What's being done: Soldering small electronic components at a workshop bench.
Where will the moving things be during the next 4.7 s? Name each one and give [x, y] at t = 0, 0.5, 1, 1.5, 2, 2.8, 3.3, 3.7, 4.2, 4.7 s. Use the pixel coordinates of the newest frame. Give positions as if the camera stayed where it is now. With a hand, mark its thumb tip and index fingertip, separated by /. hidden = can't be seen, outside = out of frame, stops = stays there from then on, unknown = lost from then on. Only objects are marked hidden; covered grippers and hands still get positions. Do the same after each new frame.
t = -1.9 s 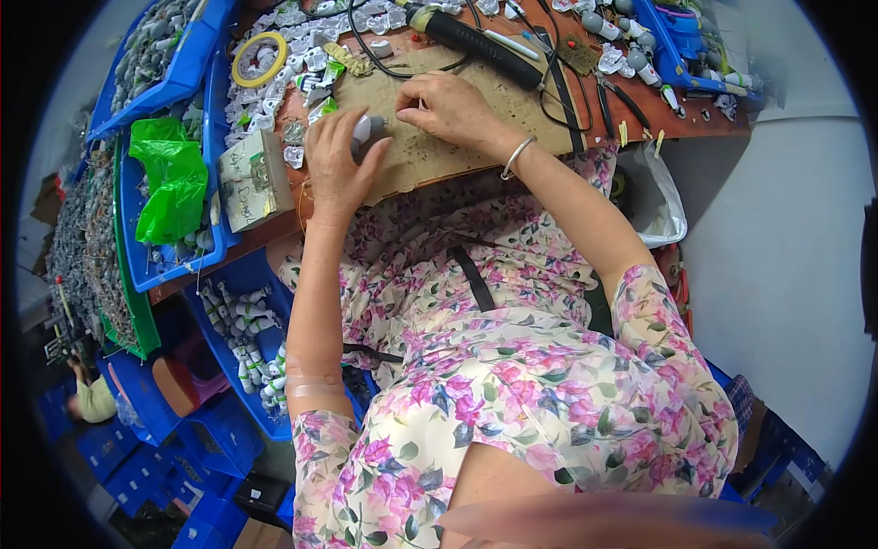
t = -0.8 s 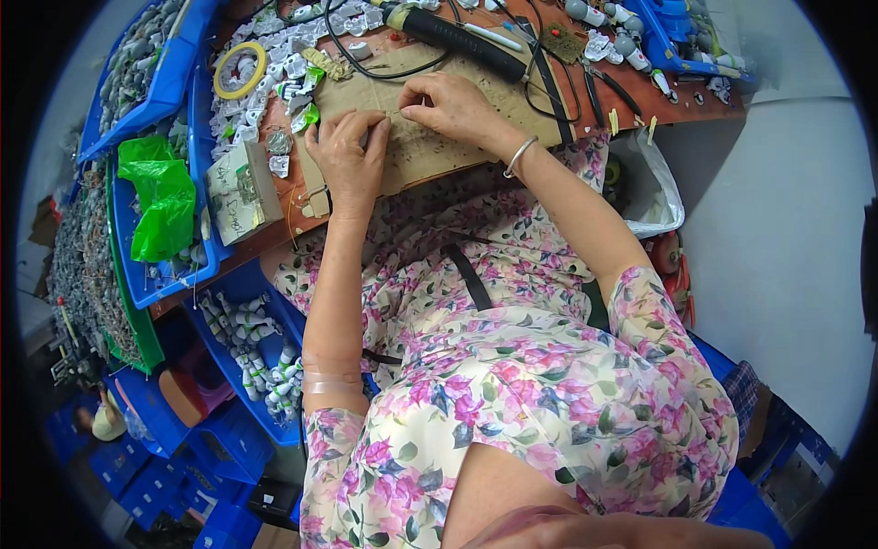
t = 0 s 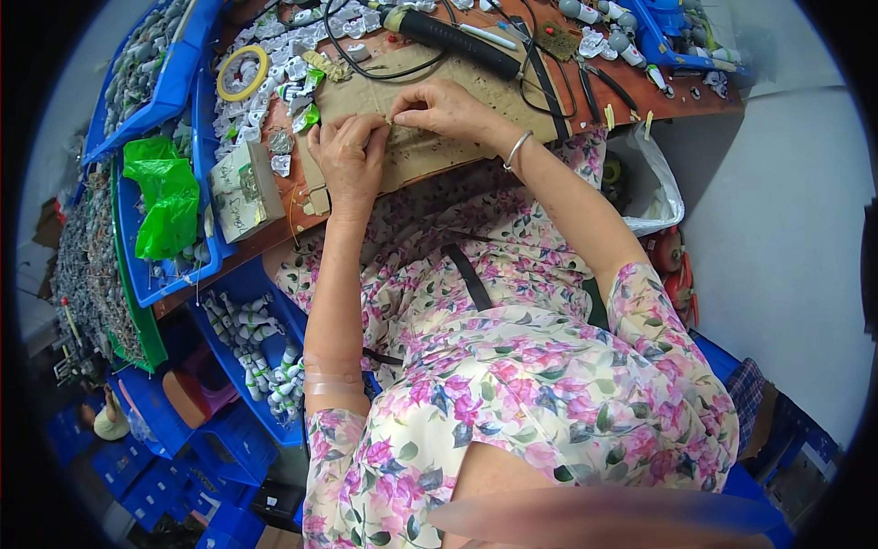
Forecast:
grey and black soldering iron: hidden hidden outside [554, 6] [618, 82] [581, 85] [594, 90] [585, 89] [549, 31] [504, 30]
left hand: [384, 128]/[381, 124] [394, 125]/[389, 121] [378, 133]/[377, 132] [376, 135]/[376, 132] [374, 128]/[373, 125] [374, 124]/[371, 122] [376, 124]/[373, 122] [368, 132]/[365, 128] [373, 140]/[356, 128] [350, 148]/[351, 142]
right hand: [396, 119]/[395, 116] [396, 119]/[401, 115] outside outside [620, 105]/[624, 93] [601, 131]/[586, 113] [607, 111]/[605, 100] [593, 115]/[591, 100] [556, 83]/[554, 58] [522, 72]/[525, 45]

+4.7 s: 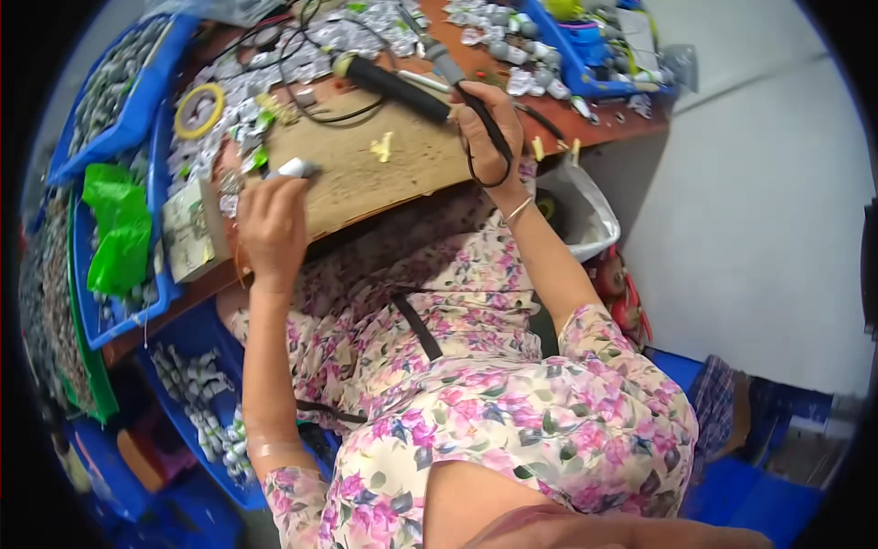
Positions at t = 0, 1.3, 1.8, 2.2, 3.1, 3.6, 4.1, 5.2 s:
grey and black soldering iron: [450, 71] [665, 81] [829, 157] [751, 187] [762, 151] outside [352, 55] [293, 88]
left hand: [299, 190]/[300, 184] [477, 122]/[487, 81] [472, 122]/[478, 117] [477, 96]/[483, 86] [488, 150]/[507, 142] [256, 183]/[260, 172] [241, 187]/[235, 186] [250, 147]/[236, 145]
right hand: [466, 111]/[469, 86] [683, 171]/[678, 115] [763, 162]/[793, 135] [740, 209]/[730, 198] [727, 132]/[747, 127] [573, 6]/outside [359, 120]/[351, 93] [280, 152]/[289, 134]

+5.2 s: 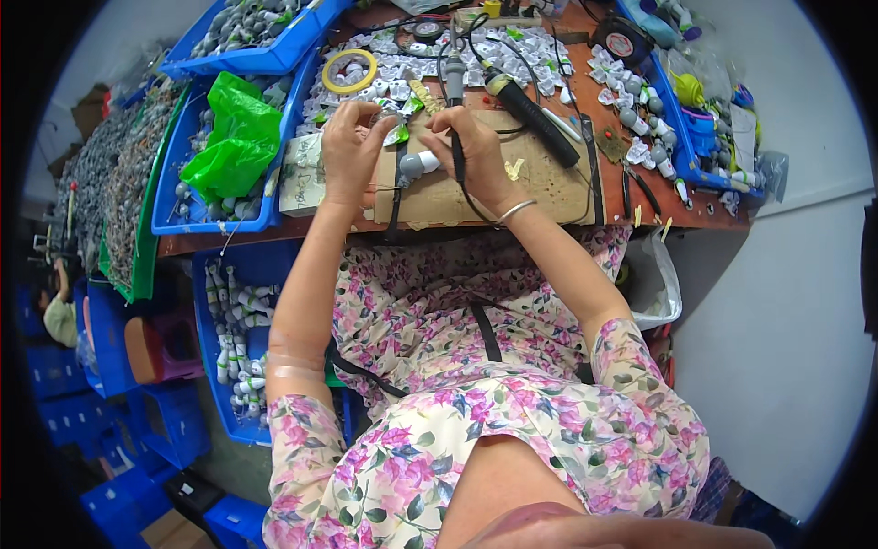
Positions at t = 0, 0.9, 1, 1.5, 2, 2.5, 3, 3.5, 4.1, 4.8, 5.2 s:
grey and black soldering iron: [454, 86] [419, 126] [428, 131] [418, 150] [416, 157] [415, 156] [418, 155] [417, 156] [422, 153] [413, 154] [410, 154]
small coil of solder wire: [365, 130] [315, 161] [323, 160] hidden hidden hidden hidden hidden hidden hidden hidden
left hand: [393, 121]/[378, 114] [316, 161]/[312, 155] [324, 157]/[319, 150] [338, 143]/[334, 142] stops
right hand: [424, 137]/[440, 125] [424, 178]/[420, 151] [435, 177]/[428, 148] [440, 169]/[437, 152] [440, 173]/[435, 159] [439, 170]/[434, 158] [441, 169]/[436, 158] [441, 168]/[436, 160] [449, 164]/[442, 156] [435, 168]/[429, 158] [431, 170]/[425, 160]

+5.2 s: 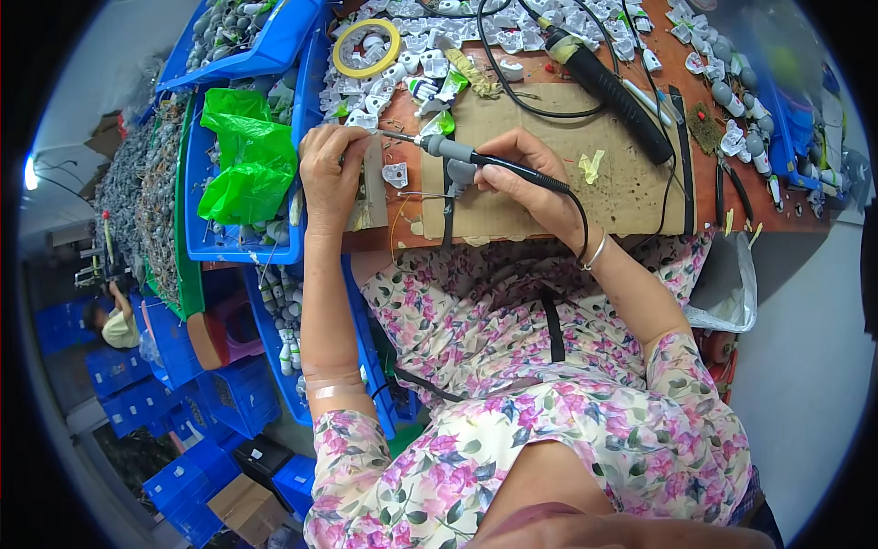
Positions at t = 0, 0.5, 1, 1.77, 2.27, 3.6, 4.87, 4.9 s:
grey and black soldering iron: [457, 151] [459, 152] [482, 146] [520, 138] [601, 152] [553, 101] stops
left hand: [366, 140]/[363, 136] [365, 140]/[360, 136] [366, 141]/[362, 137] [357, 137]/[353, 134] [453, 151]/[452, 145] [516, 165]/[512, 161] stops

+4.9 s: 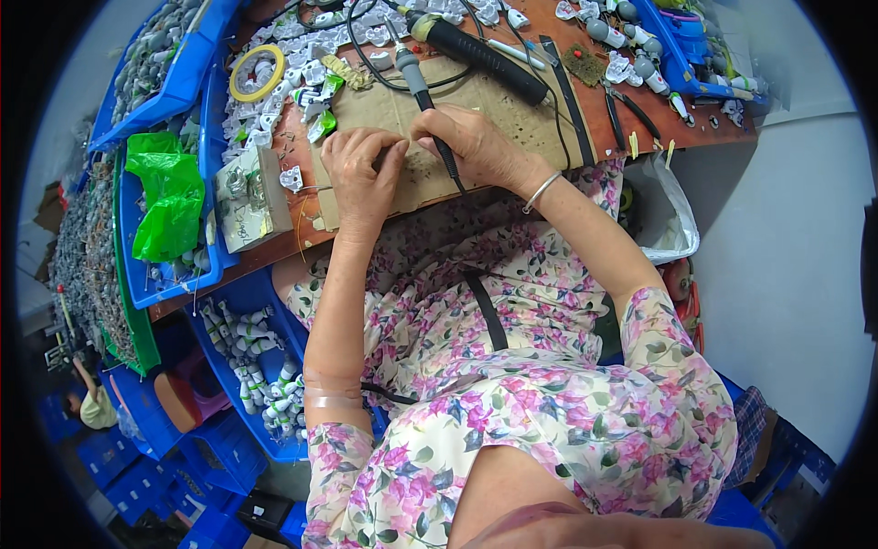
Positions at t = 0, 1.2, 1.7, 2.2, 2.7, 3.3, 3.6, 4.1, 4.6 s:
grey and black soldering iron: [414, 80] [409, 87] [541, 132] [530, 187] [469, 87] [480, 93] [524, 161] [523, 192] [520, 191]
grey and white plastic component with wire: hidden hidden [353, 164] [368, 168] [372, 170] [371, 169] [369, 170] [370, 170] hidden
left hand: [403, 144]/[398, 144] [409, 149]/[403, 147] [428, 133]/[424, 132] [440, 136]/[436, 135] stops
right hand: [426, 141]/[421, 133] [426, 151]/[422, 140] [550, 189]/[551, 156] [553, 226]/[546, 207] [481, 147]/[472, 136] [487, 159]/[484, 142] [542, 205]/[537, 186] [546, 232]/[538, 210] [542, 230]/[535, 209]

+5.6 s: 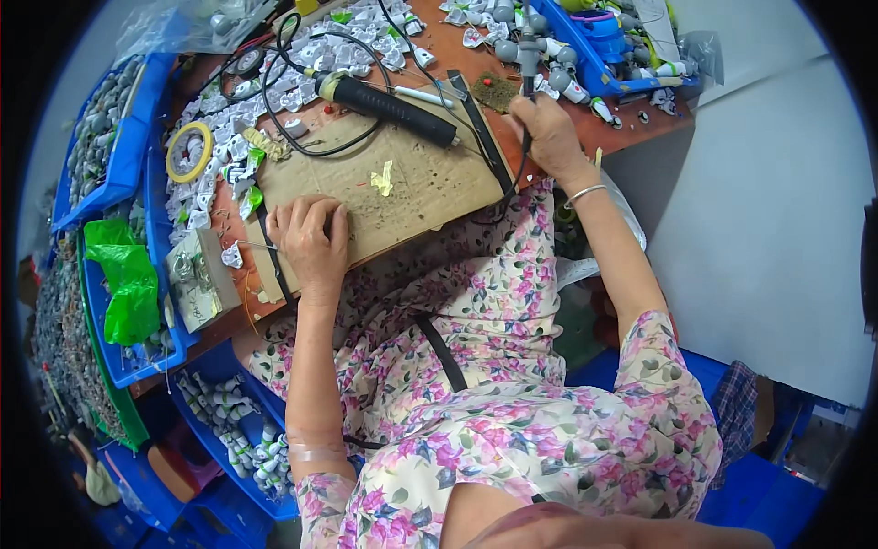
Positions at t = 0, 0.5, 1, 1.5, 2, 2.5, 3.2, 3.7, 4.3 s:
grey and black soldering iron: [528, 60] [461, 84] [261, 98] [257, 109] [415, 87] [452, 170] [437, 165] [440, 165] [424, 161]
blade wrapped in yellow tape: [265, 143] [265, 143] [265, 143] [260, 138] [346, 156] [405, 221] [396, 211] stops
right hand: [514, 113]/[517, 111] [462, 153]/[459, 148] [286, 161]/[281, 141] [279, 159]/[276, 142] [397, 181]/[406, 167] [435, 247]/[446, 235] [425, 238]/[434, 227] [426, 239]/[435, 227] [418, 231]/[422, 221]

